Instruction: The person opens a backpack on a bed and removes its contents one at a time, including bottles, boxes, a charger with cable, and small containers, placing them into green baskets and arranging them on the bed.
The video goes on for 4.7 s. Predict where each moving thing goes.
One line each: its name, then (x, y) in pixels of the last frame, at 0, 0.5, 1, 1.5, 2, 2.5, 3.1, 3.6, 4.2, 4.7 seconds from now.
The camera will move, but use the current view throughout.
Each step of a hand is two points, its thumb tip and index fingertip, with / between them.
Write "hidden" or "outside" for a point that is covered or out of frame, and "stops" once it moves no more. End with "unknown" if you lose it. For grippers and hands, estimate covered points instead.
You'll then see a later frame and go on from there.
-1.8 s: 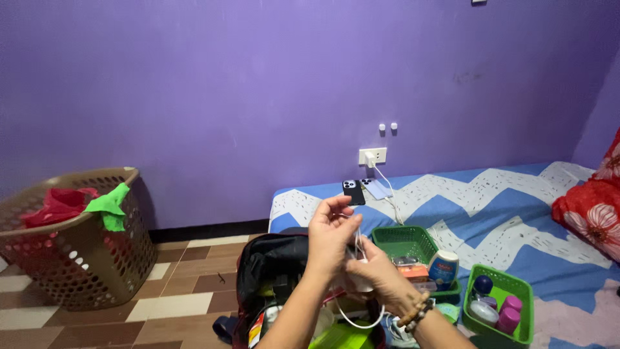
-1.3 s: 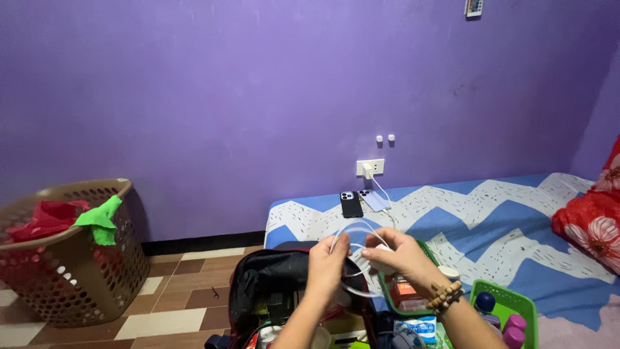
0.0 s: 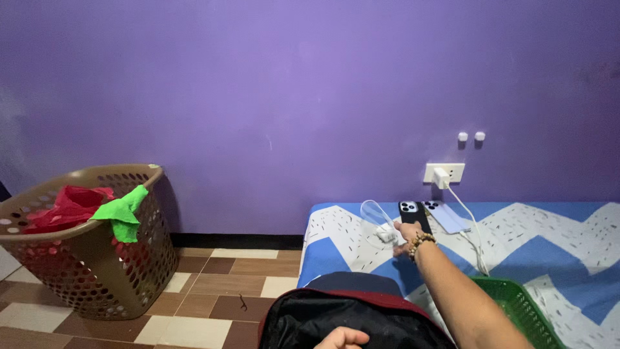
black power adapter with cord: hidden hidden outside outside (415, 258) (369, 238) (352, 221) stops
dark pink comb: hidden outside outside outside outside outside outside outside (440, 331) (552, 318)
right hand: (391, 220)/(394, 221) (420, 278)/(414, 278) outside/(315, 341) outside/(327, 330) (436, 250)/(424, 239) (373, 220)/(374, 222) (378, 254)/(375, 253) outside outside outside

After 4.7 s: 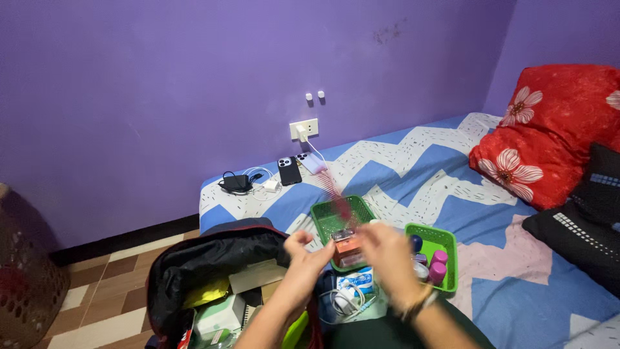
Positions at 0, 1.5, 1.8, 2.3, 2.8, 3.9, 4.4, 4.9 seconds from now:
dark pink comb: (336, 197) (364, 218) stops
clear plastic bottle: (248, 330) (248, 330) (248, 330) (247, 337) (251, 339) (428, 207) (435, 238) (433, 241)
left hand: (326, 243)/(304, 232) (236, 302)/(231, 288) (212, 323)/(210, 313) (234, 338)/(236, 327) (252, 348)/(243, 327) (346, 326)/(325, 278) (364, 336)/(365, 293) (351, 315)/(349, 278)
right hand: (362, 236)/(363, 229) (385, 203)/(386, 203) (299, 270)/(294, 266) (263, 326)/(244, 327) (262, 334)/(235, 340) (417, 211)/(427, 193) (422, 235)/(433, 221) (415, 244)/(435, 221)

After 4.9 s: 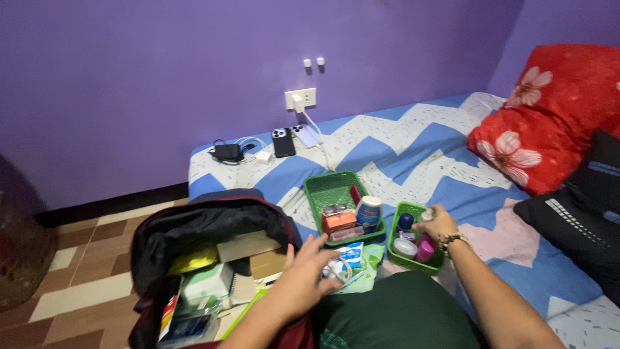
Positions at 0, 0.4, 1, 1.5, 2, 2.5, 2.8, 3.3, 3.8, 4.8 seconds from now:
small clear plastic box: (189, 330) (189, 330) (189, 330) (192, 320) (261, 280) (463, 224) (455, 244) (446, 244) stops
left hand: (335, 289)/(335, 253) (254, 287)/(252, 260) (207, 346)/(206, 296) (212, 345)/(186, 292) (267, 300)/(262, 257) (328, 292)/(318, 241) (331, 307)/(328, 258) (332, 309)/(329, 261) (330, 307)/(328, 265) (328, 306)/(327, 269)
right hand: (406, 222)/(427, 201) (331, 208)/(332, 200) (246, 346)/(244, 340) (204, 340)/(201, 304) (270, 296)/(265, 263) (461, 228)/(482, 224) (447, 245)/(470, 234) (436, 243)/(454, 226) (427, 244)/(450, 228) (430, 241)/(442, 224)

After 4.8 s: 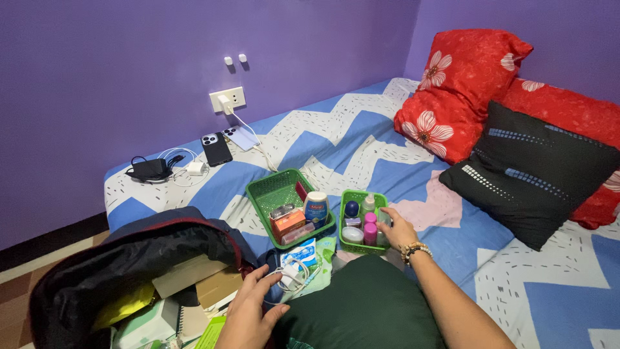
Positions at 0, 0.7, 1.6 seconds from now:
small clear plastic box: (384, 224) (391, 222) (398, 218)
right hand: (371, 221)/(379, 204) (385, 211)/(390, 207) (389, 203)/(396, 200)

